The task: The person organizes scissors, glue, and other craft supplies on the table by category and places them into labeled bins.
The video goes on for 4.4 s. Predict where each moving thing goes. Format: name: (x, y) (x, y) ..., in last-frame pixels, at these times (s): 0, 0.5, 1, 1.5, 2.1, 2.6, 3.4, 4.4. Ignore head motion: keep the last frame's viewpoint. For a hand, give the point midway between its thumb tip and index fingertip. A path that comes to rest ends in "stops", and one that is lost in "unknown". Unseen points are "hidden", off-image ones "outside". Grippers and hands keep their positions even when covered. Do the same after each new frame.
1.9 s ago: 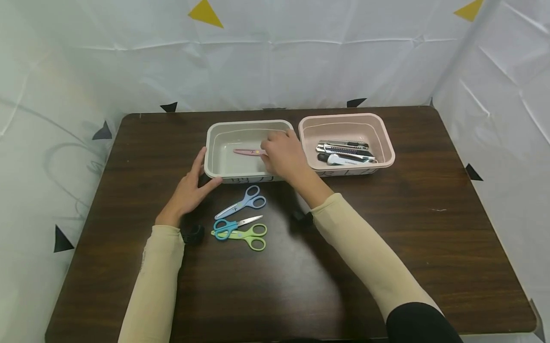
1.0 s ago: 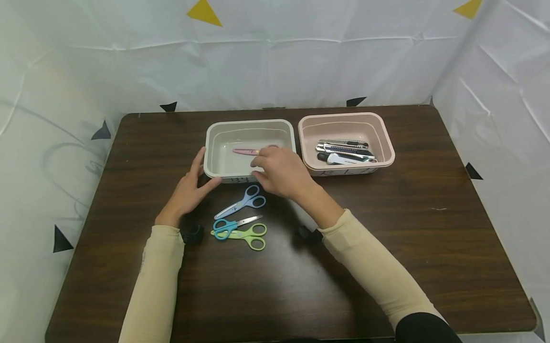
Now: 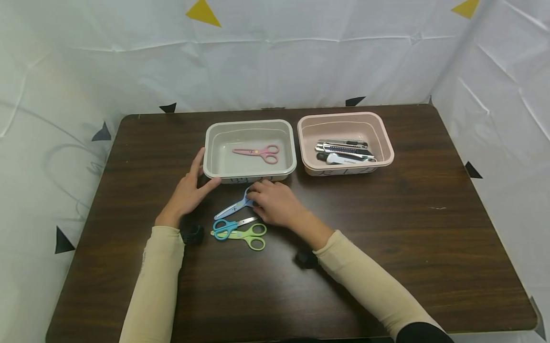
light blue scissors: (243, 202) (243, 202) (244, 201) (244, 205) (244, 199) (250, 161) (255, 155) (257, 155)
right hand: (254, 201) (255, 201) (255, 201) (256, 204) (261, 198) (263, 164) (264, 158) (272, 158)

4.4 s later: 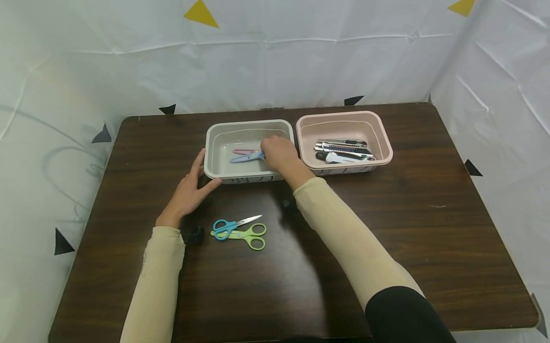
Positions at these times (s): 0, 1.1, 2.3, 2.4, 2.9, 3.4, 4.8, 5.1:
turquoise-handled scissors: (234, 225) (234, 225) (234, 225) (235, 226) (235, 223) (235, 223) (241, 210) (245, 182)
right hand: (271, 158) (258, 148) (244, 215) (244, 216) (243, 220) (244, 219) (251, 206) (256, 183)

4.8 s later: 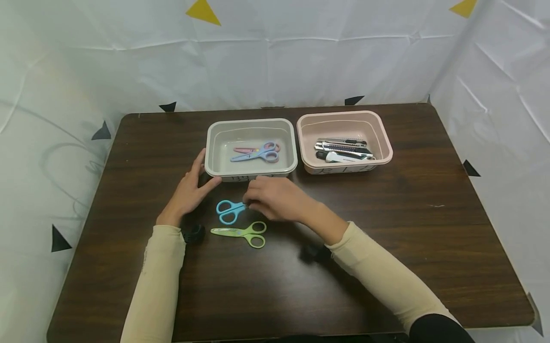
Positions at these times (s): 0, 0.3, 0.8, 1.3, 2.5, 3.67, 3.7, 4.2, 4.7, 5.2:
turquoise-handled scissors: (242, 208) (246, 180) (253, 157) (255, 158) (261, 161) stops
right hand: (251, 204) (256, 182) (262, 160) (266, 160) (270, 161) (255, 162) (254, 163) (244, 196) (245, 232) (246, 235)

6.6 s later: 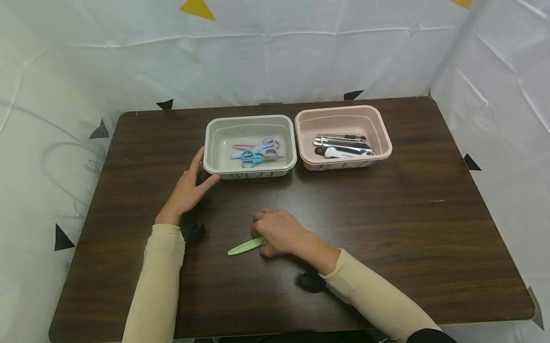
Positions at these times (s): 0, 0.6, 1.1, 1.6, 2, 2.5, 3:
lime green scissors: (259, 242) (261, 201) (258, 158) (260, 157) (263, 162) stops
right hand: (266, 240) (268, 201) (267, 161) (269, 157) (273, 161) (267, 162) (267, 160)

